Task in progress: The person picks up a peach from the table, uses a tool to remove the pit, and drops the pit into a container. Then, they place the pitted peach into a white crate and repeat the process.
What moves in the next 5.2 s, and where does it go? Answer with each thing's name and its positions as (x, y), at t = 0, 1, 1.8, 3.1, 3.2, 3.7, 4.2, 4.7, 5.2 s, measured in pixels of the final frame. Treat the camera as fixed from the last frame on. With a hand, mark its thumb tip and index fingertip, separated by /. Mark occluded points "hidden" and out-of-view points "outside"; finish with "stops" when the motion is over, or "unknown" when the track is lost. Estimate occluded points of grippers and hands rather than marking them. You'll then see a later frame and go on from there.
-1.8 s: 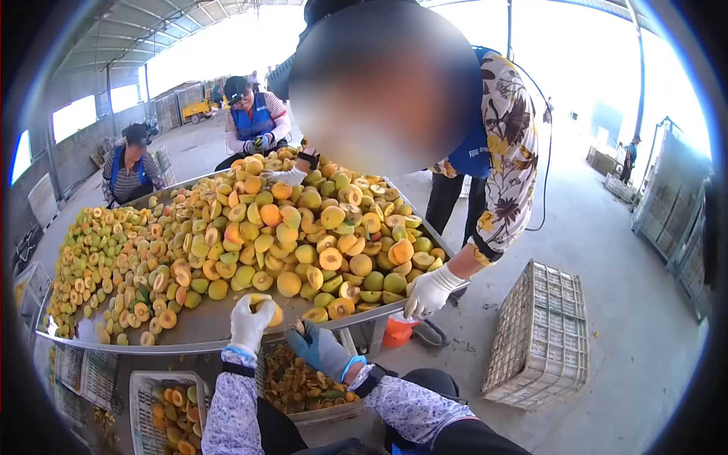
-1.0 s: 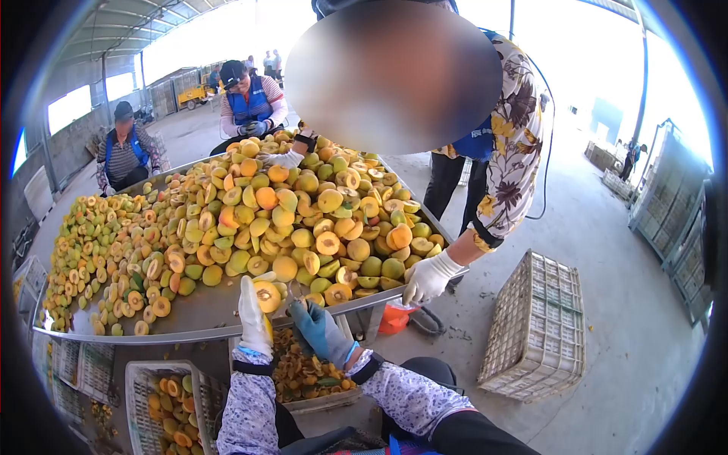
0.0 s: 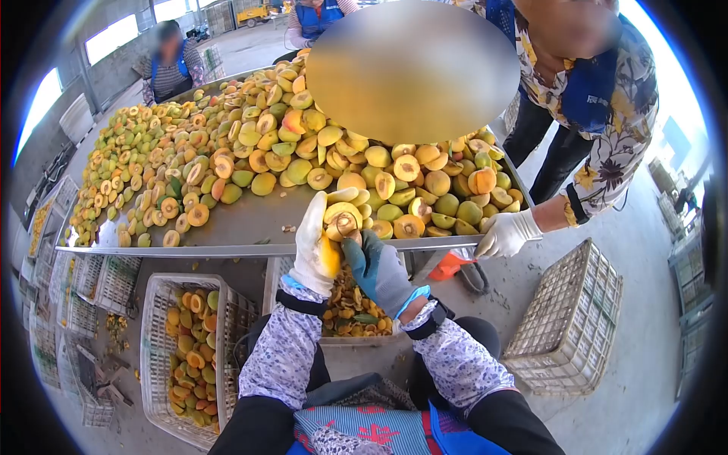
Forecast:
metal loop pitting tool: (351, 231) (350, 242) (477, 205) (624, 268) (682, 327) (383, 233) (397, 224) (517, 205) (466, 223)
yellow peach half: (342, 220) (341, 232) (320, 224) (331, 228) stops
left hand: (340, 209)/(351, 194) (338, 209)/(347, 193) (319, 191)/(332, 187) (329, 193)/(343, 202) (330, 194)/(344, 204) (327, 193)/(343, 201) (326, 192)/(340, 199) stops
right hand: (348, 244)/(352, 244) (345, 256)/(356, 254) (464, 229)/(464, 231) (604, 254)/(576, 261) (662, 298)/(648, 285) (372, 249)/(355, 253) (390, 236)/(371, 251) (493, 210)/(468, 207) (443, 228)/(435, 239)

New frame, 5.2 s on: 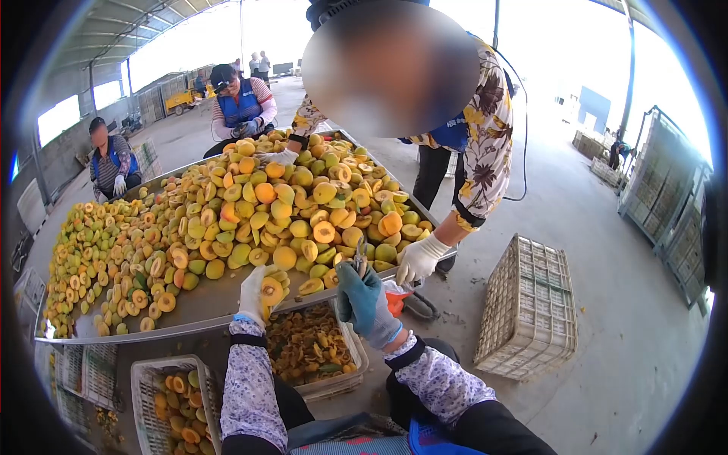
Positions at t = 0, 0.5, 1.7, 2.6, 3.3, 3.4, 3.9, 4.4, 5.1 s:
metal loop pitting tool: (361, 257) hidden (269, 284) (278, 296) (276, 301) (277, 302) (278, 305) (278, 312) (295, 334)
yellow peach half: (271, 291) (265, 290) (260, 282) (272, 282) (267, 289) (268, 290) (272, 293) (277, 300) (203, 309)
left hand: (261, 264)/(274, 269) (258, 264)/(272, 265) (242, 266)/(247, 250) (257, 266)/(266, 254) (249, 272)/(261, 257) (252, 270)/(263, 258) (257, 268)/(272, 261) (280, 273)/(297, 278) (181, 286)/(194, 277)
right hand: (343, 265)/(343, 275) (509, 260)/(494, 266) (268, 296)/(270, 299) (275, 304)/(275, 314) (273, 310)/(271, 310) (274, 312)/(272, 311) (274, 311)/(271, 326) (277, 315)/(288, 339) (292, 341)/(302, 340)

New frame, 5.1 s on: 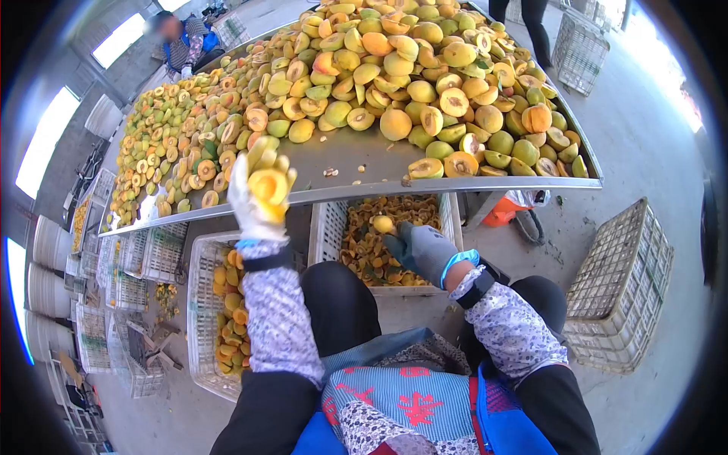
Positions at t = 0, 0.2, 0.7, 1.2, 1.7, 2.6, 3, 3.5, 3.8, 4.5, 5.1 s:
metal loop pitting tool: (389, 229) (396, 210) (404, 219) (388, 177) (384, 177) (373, 196) (368, 196) (389, 210) (411, 203) (391, 174) (374, 194)
yellow-orange peach half: (395, 124) (395, 124) (395, 114) (380, 157) (370, 169) (376, 181) (372, 184) hidden hidden hidden hidden
orange peach half: hidden hidden hidden hidden hidden hidden hidden (386, 163) (395, 158) (367, 169) (365, 181)
left hand: (238, 157)/(260, 144) (241, 194)/(236, 190) (404, 140)/(388, 118) (351, 127)/(386, 124) (340, 143)/(371, 136) (353, 146)/(384, 151) (348, 142)/(373, 154) (280, 165)/(269, 164) (405, 167)/(385, 151) (331, 140)/(370, 135) (335, 148)/(369, 151)
right hand: (384, 238)/(396, 237) (397, 224)/(409, 225) (401, 236)/(411, 236) (387, 193)/(392, 193) (377, 192)/(374, 192) (375, 202)/(376, 235) (373, 211)/(373, 245) (389, 219)/(398, 221) (410, 208)/(418, 211) (391, 192)/(400, 192) (368, 207)/(368, 207)

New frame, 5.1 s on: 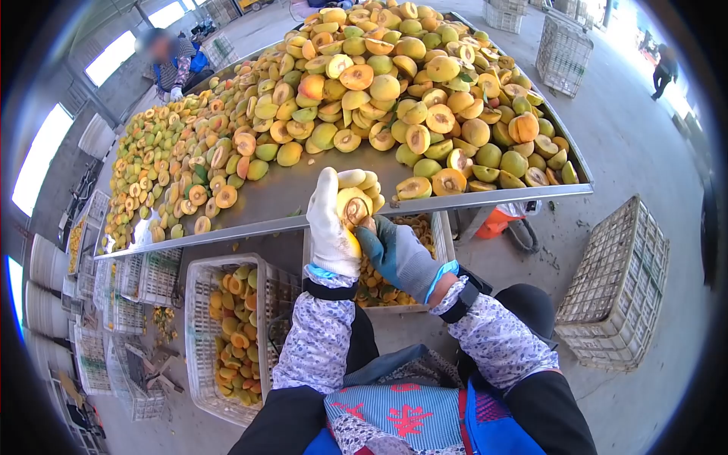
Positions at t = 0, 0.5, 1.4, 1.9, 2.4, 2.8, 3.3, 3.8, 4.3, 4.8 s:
metal loop pitting tool: (363, 218) (366, 229) (360, 244) (357, 239) (388, 271) (386, 274) (385, 278) (381, 273) (366, 271) (342, 254)
orange peach half: (353, 207) (359, 214) (363, 227) (355, 228) (304, 322) hidden hidden hidden hidden hidden
orange pitted peach half: hidden hidden hidden hidden hidden (314, 241) (314, 241) (300, 242) (282, 243) hidden
orange pitted peach half: hidden hidden hidden hidden hidden (321, 251) (321, 251) (312, 251) (301, 250) hidden
left hand: (321, 175)/(355, 176) (333, 177)/(363, 180) (366, 192)/(383, 209) (349, 186)/(384, 196) (226, 283)/(227, 283) (317, 314)/(310, 303) (310, 272)/(302, 261) (329, 245)/(329, 235) (296, 256)/(293, 245) (216, 262)/(212, 252)
right hand: (357, 232)/(357, 231) (358, 235)/(350, 245) (362, 243)/(375, 282) (363, 245)/(370, 287) (387, 279)/(402, 274) (389, 289)/(400, 284) (381, 285)/(394, 281) (377, 280)/(386, 276) (365, 279)/(371, 273) (339, 267)/(351, 260)

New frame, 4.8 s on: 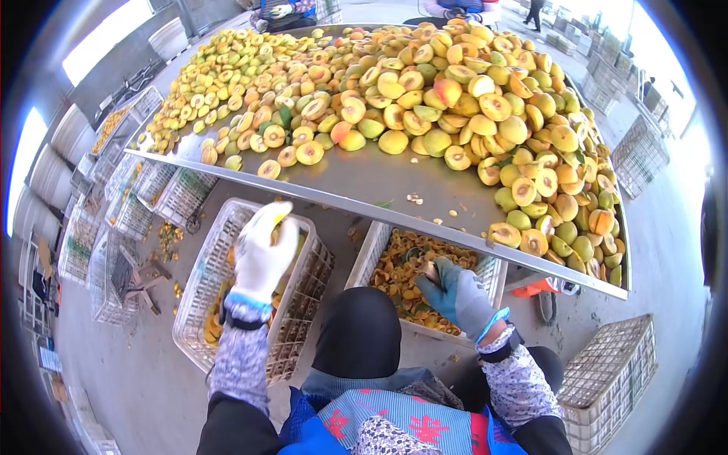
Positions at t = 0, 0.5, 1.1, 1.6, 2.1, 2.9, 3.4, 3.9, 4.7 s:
metal loop pitting tool: (429, 270) (446, 259) (468, 223) (463, 233) (455, 239) hidden hidden hidden (465, 235)
yellow peach half: (394, 141) (415, 164) (452, 210) (453, 219) (453, 227) (405, 201) hidden hidden hidden
yellow-green peach half: (504, 234) (504, 234) (504, 234) (504, 234) (504, 234) (504, 234) (504, 234) (471, 196) (468, 224)
left hand: (290, 222)/(288, 208) (411, 159)/(403, 146) (446, 172)/(469, 178) (438, 181)/(469, 190) (453, 191)/(475, 202) (374, 163)/(409, 173) (503, 211)/(483, 194) (490, 173)/(478, 175) (455, 187)/(476, 193)
right hand: (422, 281)/(434, 278) (447, 273)/(452, 265) (463, 238)/(457, 239) (458, 246)/(449, 244) (452, 253)/(432, 266) (452, 284)/(464, 285) (443, 290)/(449, 289) (473, 280)/(474, 282) (463, 249)/(462, 251)

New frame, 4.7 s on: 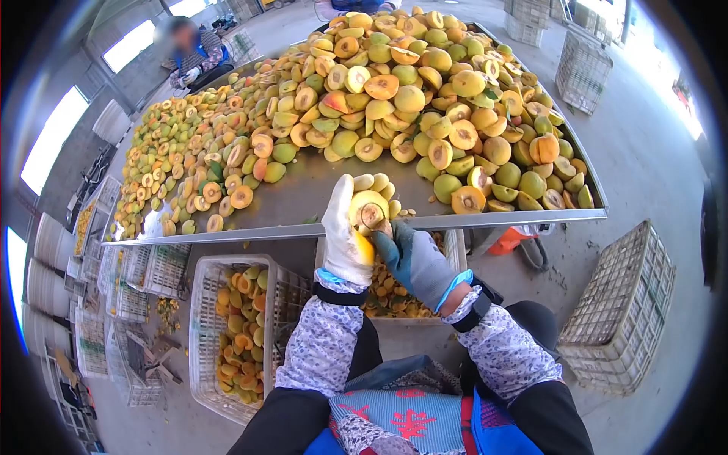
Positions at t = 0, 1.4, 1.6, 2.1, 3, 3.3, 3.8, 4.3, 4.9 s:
metal loop pitting tool: (377, 222) (379, 239) (371, 234) (373, 239) (383, 256) (389, 259) (388, 209) (381, 203) (372, 217)
yellow-green peach half: (369, 212) (387, 232) (376, 221) (378, 222) hidden hidden hidden hidden hidden
pale green peach half: (345, 143) (345, 143) (345, 143) (345, 143) (345, 143) (350, 153) (364, 178) (371, 198) (360, 208)
left hand: (340, 183)/(366, 179) (397, 194)/(406, 223) (357, 181)/(383, 195) (354, 181)/(381, 197) (308, 188)/(302, 173) (354, 158)/(354, 142) (332, 167)/(362, 148) (364, 182)/(364, 158) (336, 185)/(355, 163)
right hand: (375, 237)/(383, 237) (383, 248)/(389, 285) (376, 245)/(379, 282) (374, 246)/(380, 283) (384, 268)/(393, 267) (390, 272)/(398, 268) (388, 222)/(391, 225) (379, 218)/(381, 222) (368, 234)/(368, 233)

